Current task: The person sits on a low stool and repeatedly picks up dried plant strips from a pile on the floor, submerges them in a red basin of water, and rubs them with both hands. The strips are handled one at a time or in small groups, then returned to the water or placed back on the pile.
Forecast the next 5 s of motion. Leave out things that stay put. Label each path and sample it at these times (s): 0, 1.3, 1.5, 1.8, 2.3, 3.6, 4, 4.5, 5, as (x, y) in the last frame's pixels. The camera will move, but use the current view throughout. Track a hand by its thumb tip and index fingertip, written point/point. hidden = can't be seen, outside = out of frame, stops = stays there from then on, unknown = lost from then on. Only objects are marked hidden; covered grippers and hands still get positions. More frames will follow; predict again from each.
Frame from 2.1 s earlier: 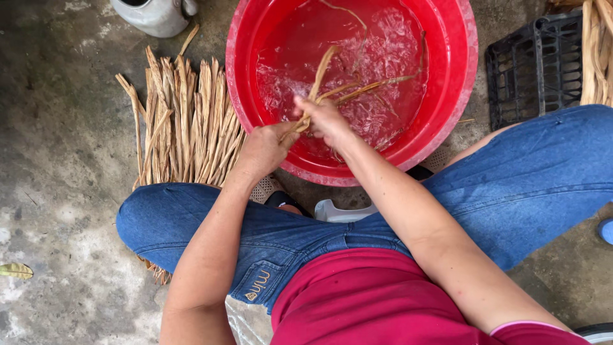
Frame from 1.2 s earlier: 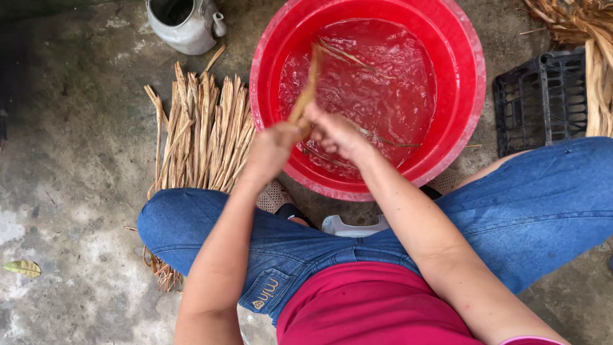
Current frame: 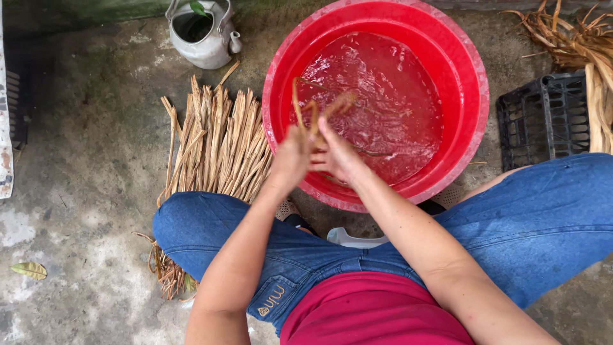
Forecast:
small bunch of tan plant strips: (321, 117) (319, 131) (327, 133) (370, 144) (335, 143) (345, 149) (329, 127) (335, 148) (350, 150)
left hand: (311, 135)/(305, 138) (289, 146)/(292, 148) (279, 123)/(276, 117) (285, 122)/(284, 114) (324, 123)/(324, 126) (350, 143)/(350, 142) (331, 128)/(336, 128) (338, 147)/(341, 144) (342, 154)/(338, 152)
right hand: (326, 119)/(320, 127) (312, 162)/(317, 109) (309, 144)/(309, 134) (361, 141)/(361, 147) (322, 136)/(321, 139) (373, 107)/(364, 118) (348, 110)/(335, 121) (424, 99)/(406, 105) (360, 108)/(354, 124)

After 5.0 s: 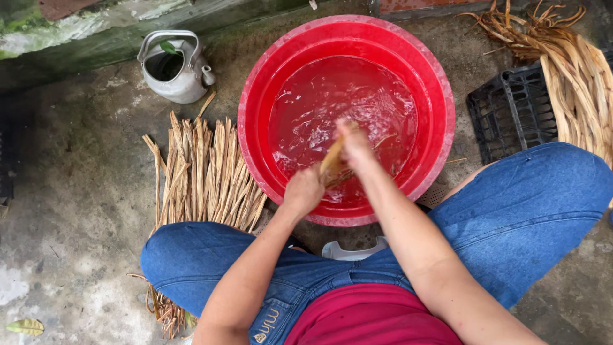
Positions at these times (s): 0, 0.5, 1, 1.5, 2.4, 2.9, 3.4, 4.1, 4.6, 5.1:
small bunch of tan plant strips: (331, 165) (299, 147) (338, 168) (323, 153) (292, 117) (327, 100) (314, 86) (324, 91) (364, 125) (286, 84)
left hand: (324, 170)/(320, 168) (300, 149)/(305, 151) (329, 173)/(328, 172) (328, 163)/(332, 166) (283, 133)/(275, 122) (322, 167)/(320, 160) (319, 137)/(308, 134) (322, 156)/(326, 156) (308, 169)/(314, 169) (260, 155)/(264, 149)
right hand: (335, 123)/(332, 138) (337, 121)/(323, 138) (357, 125)/(351, 130) (315, 133)/(309, 133) (342, 124)/(339, 121) (361, 157)/(359, 161) (323, 132)/(313, 136) (318, 131)/(310, 142) (381, 100)/(374, 99) (343, 109)/(345, 117)

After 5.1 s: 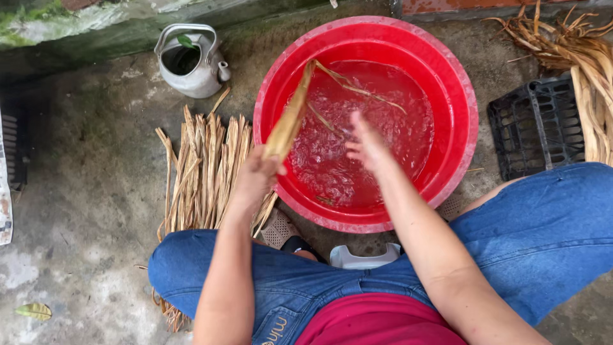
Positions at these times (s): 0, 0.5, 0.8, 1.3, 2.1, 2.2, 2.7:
small bunch of tan plant strips: (305, 84) (340, 116) (371, 139) (333, 106) (285, 97) (295, 102) (332, 111)
left hand: (274, 155)/(279, 150) (329, 180)/(328, 182) (295, 180)/(303, 180) (318, 170)/(321, 173) (277, 156)/(282, 154) (306, 161)/(307, 154) (321, 167)/(324, 161)
right hand: (359, 112)/(360, 119) (333, 136)/(326, 139) (402, 106)/(393, 106) (319, 136)/(309, 139) (343, 126)/(330, 137) (314, 145)/(301, 150) (374, 156)/(371, 152)

